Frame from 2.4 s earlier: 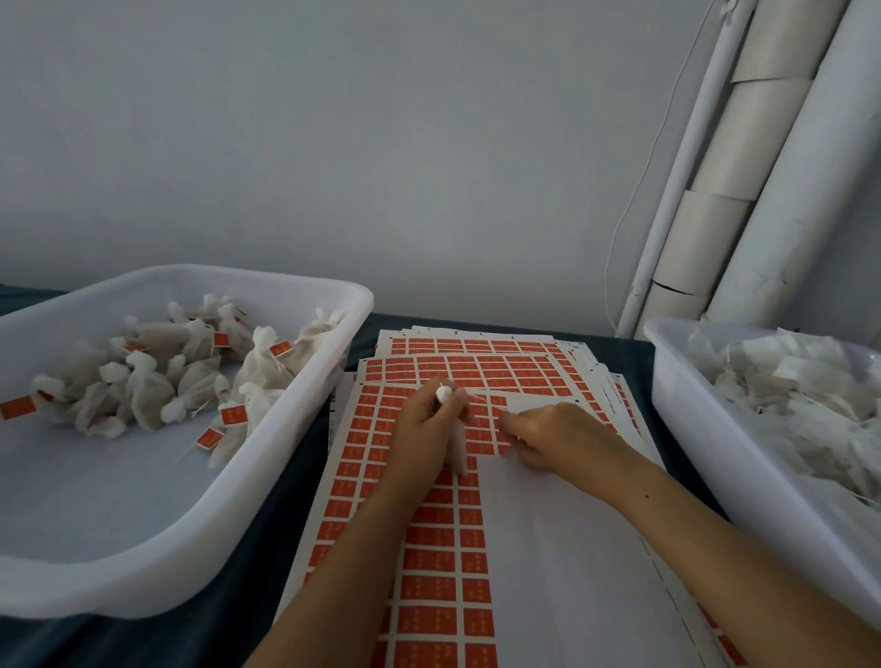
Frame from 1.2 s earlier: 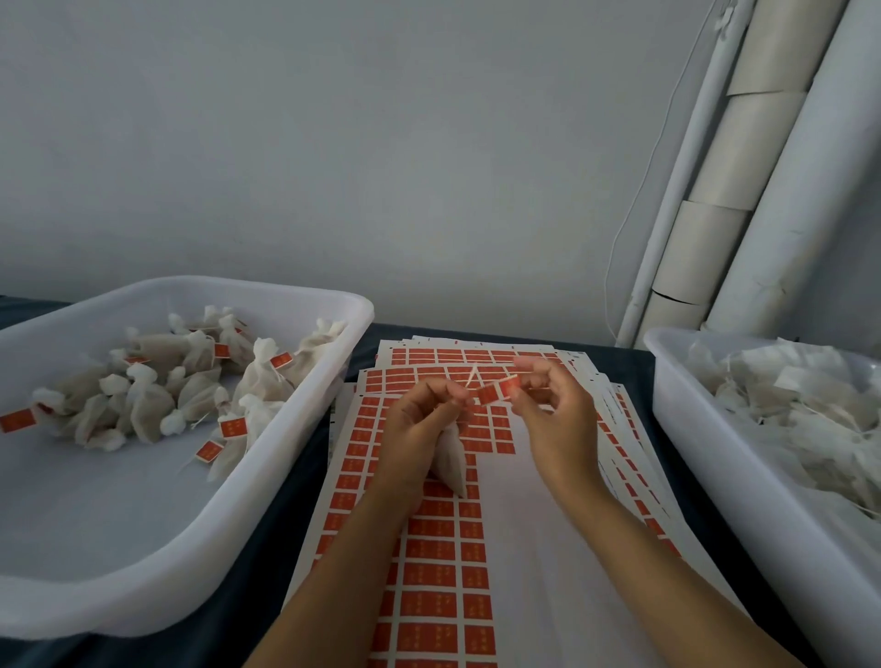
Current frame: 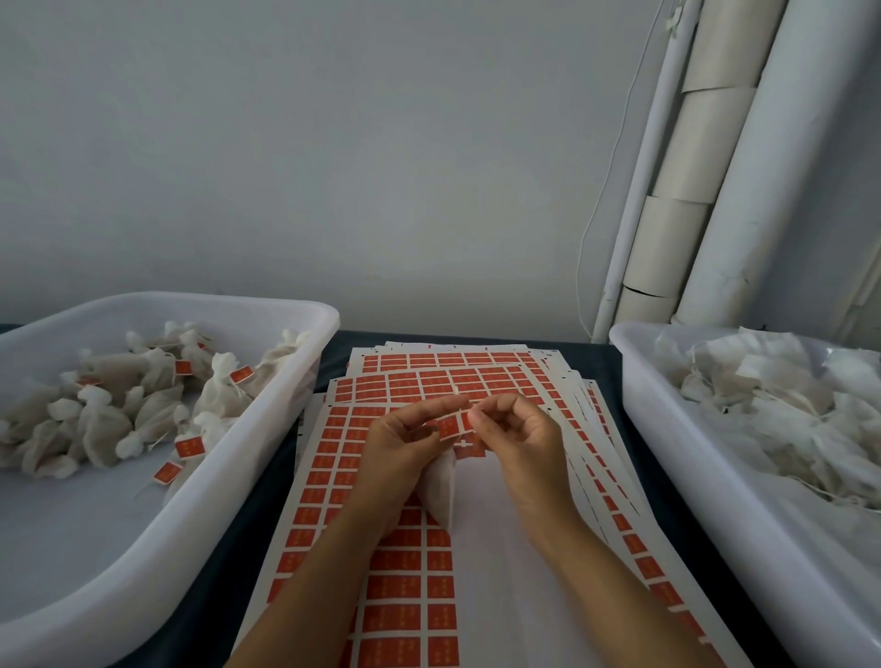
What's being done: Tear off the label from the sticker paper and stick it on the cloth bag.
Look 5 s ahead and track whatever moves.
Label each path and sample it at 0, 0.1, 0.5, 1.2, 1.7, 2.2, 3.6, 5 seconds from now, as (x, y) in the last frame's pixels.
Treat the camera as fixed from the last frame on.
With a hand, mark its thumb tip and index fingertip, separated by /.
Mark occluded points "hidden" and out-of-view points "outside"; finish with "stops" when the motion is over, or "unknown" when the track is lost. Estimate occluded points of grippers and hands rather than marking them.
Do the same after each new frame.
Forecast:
left hand: (458, 424)/(465, 398) (455, 424)/(466, 399) (463, 426)/(470, 399) (467, 430)/(473, 399) (465, 428)/(476, 401) (470, 431)/(480, 400) (470, 429)/(467, 422) (466, 415)/(464, 419)
right hand: (472, 405)/(475, 403) (472, 407)/(476, 404) (482, 402)/(487, 401) (473, 407)/(483, 404) (474, 405)/(488, 402) (481, 404)/(491, 403) (487, 396)/(483, 385) (474, 411)/(478, 400)

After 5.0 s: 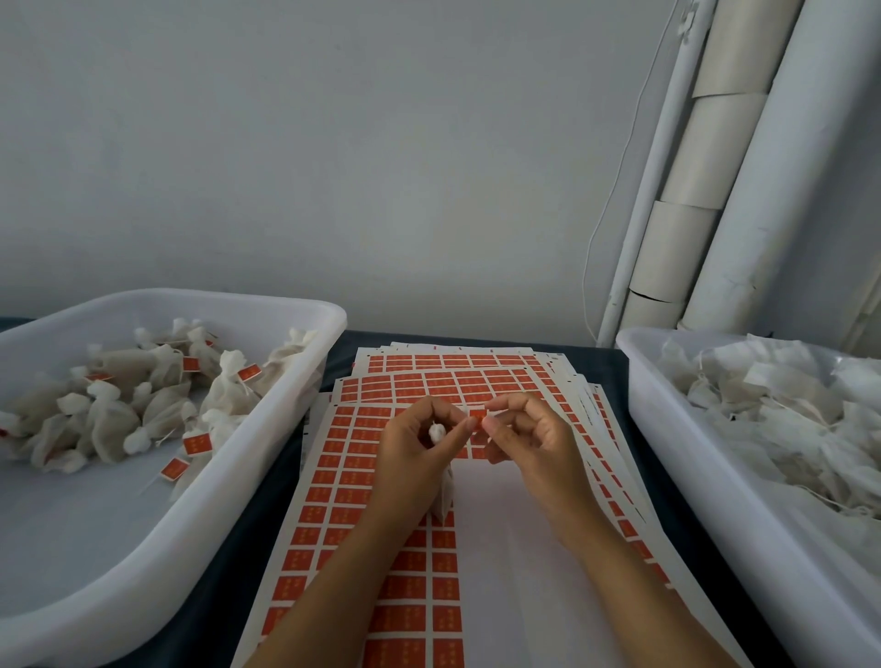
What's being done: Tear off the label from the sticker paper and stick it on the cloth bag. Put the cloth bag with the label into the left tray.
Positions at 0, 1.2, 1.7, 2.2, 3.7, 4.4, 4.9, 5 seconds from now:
small white cloth bag: (442, 482) (448, 484) (446, 485) (446, 487) (446, 457) (344, 289) (172, 393) (172, 393)
orange sticker label: (478, 420) (487, 434) (485, 438) (485, 434) hidden hidden hidden hidden
left hand: (473, 417)/(472, 422) (487, 430)/(484, 436) (484, 431)/(479, 433) (486, 430)/(463, 407) (451, 488)/(451, 450) (335, 299)/(317, 289) (306, 314)/(276, 289) (337, 313)/(326, 295)
right hand: (482, 414)/(486, 403) (493, 410)/(492, 419) (483, 419)/(480, 425) (488, 417)/(484, 429) (432, 476)/(446, 437) (350, 306)/(368, 304) (313, 315)/(304, 300) (348, 309)/(335, 296)

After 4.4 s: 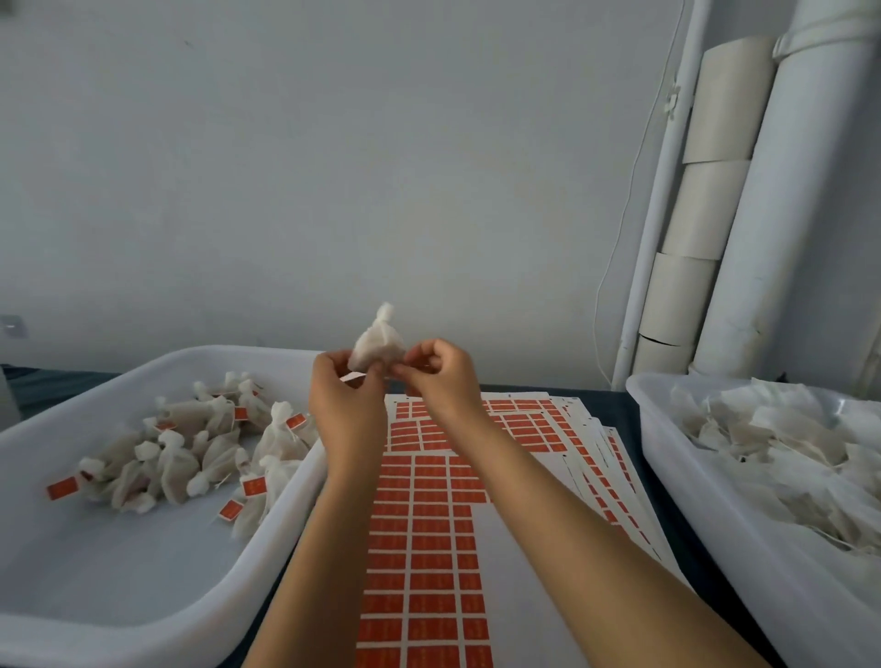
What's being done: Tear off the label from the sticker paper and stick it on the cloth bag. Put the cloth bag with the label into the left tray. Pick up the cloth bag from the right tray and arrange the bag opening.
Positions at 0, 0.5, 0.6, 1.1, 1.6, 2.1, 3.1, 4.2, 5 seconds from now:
small white cloth bag: (377, 344) (227, 440) stops
small white cloth bag: hidden hidden hidden hidden hidden (715, 442) (517, 494) (486, 483) (481, 503)
left hand: (374, 356)/(359, 349) (348, 369)/(321, 348) (374, 368)/(365, 352) (553, 403)/(555, 394) (658, 414)/(668, 405) (678, 428)/(678, 412) (526, 455)/(511, 469) (465, 439)/(472, 444) (497, 459)/(502, 472)
right hand: (386, 362)/(401, 360) (354, 370)/(345, 357) (384, 364)/(373, 354) (609, 378)/(588, 368) (705, 420)/(693, 417) (742, 443)/(735, 442) (522, 429)/(519, 431) (514, 449)/(508, 456) (496, 471)/(498, 471)

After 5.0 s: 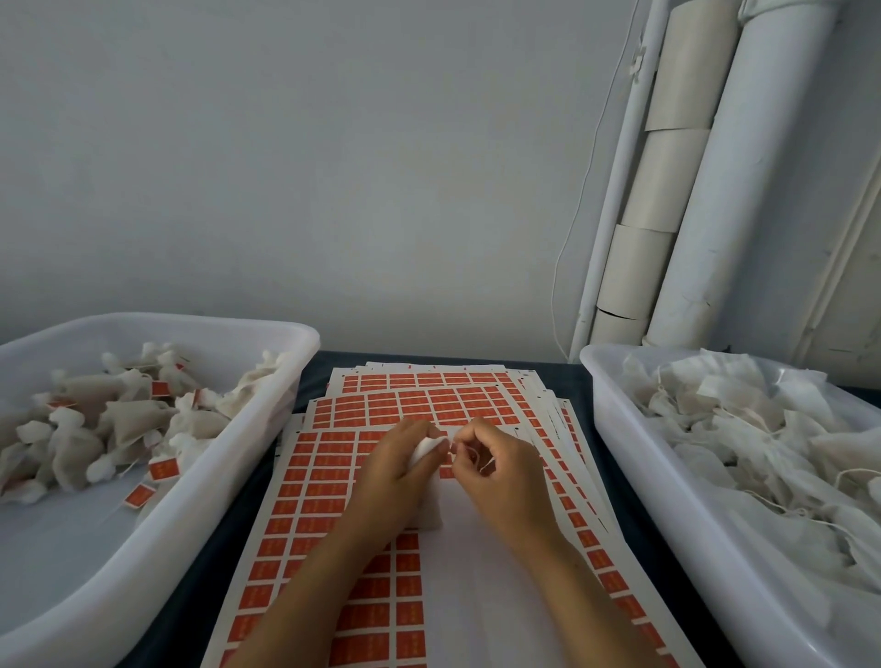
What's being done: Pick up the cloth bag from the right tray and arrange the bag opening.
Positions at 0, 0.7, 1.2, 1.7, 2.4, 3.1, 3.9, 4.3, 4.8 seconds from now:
small white cloth bag: (427, 482) (415, 481) (422, 468) (431, 461) (431, 473) (442, 486) stops
left hand: (445, 435)/(450, 449) (427, 422)/(431, 452) (439, 429)/(438, 447) (441, 434)/(460, 429) (432, 436)/(438, 437) (450, 453)/(448, 437) (437, 446)/(442, 438) (437, 451)/(443, 446) (435, 452)/(443, 453)
right hand: (444, 447)/(446, 447) (461, 442)/(471, 452) (478, 434)/(485, 449) (444, 454)/(443, 451) (448, 448)/(448, 454) (439, 449)/(445, 449) (437, 449)/(442, 444) (445, 443)/(442, 430) (441, 453)/(445, 451)

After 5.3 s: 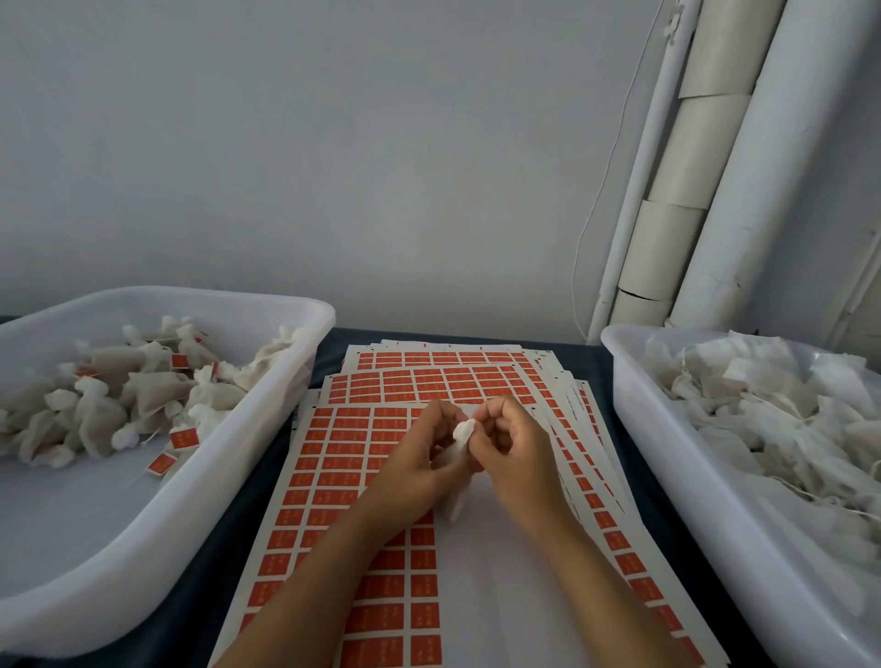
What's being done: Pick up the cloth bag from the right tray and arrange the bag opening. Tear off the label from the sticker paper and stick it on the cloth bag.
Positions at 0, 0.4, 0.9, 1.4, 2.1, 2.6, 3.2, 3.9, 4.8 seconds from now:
small white cloth bag: (454, 472) (448, 451) (441, 447) (447, 446) (422, 420) stops
left hand: (485, 447)/(477, 424) (462, 419)/(465, 437) (450, 413)/(457, 442) (455, 425)/(466, 446) (425, 404)/(435, 433) (416, 403)/(429, 429) stops
right hand: (462, 425)/(469, 419) (466, 425)/(483, 425) (485, 412)/(494, 417) (447, 442)/(452, 436) (463, 438)/(465, 429) (466, 438)/(457, 410) (460, 447)/(442, 416) (459, 446)/(445, 418) (454, 455)/(428, 434)

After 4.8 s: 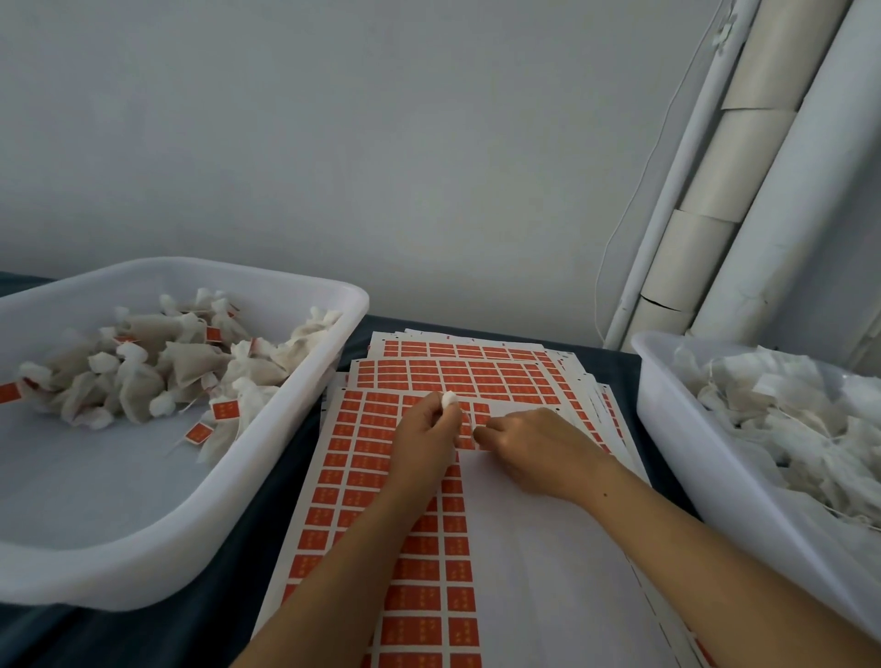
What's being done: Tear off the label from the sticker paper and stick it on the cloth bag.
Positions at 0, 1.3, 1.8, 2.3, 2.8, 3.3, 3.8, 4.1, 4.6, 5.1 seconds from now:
small white cloth bag: (450, 406) (442, 470) (444, 472) (464, 482) stops
orange sticker label: (480, 443) (516, 386) (519, 395) (545, 356) (541, 374) (543, 380) (489, 418) stops
left hand: (450, 396)/(464, 418) (462, 394)/(475, 400) (453, 399)/(478, 404) (490, 421)/(519, 410) (505, 427)/(511, 397) (507, 434)/(521, 424) (490, 422)/(501, 407) (490, 422)/(503, 403) stops
right hand: (483, 448)/(457, 425) (535, 389)/(539, 386) (526, 398)/(526, 392) (503, 399)/(545, 355) (505, 405)/(542, 377) (526, 394)/(549, 376) (504, 404)/(506, 403) (504, 407)/(509, 407) stops

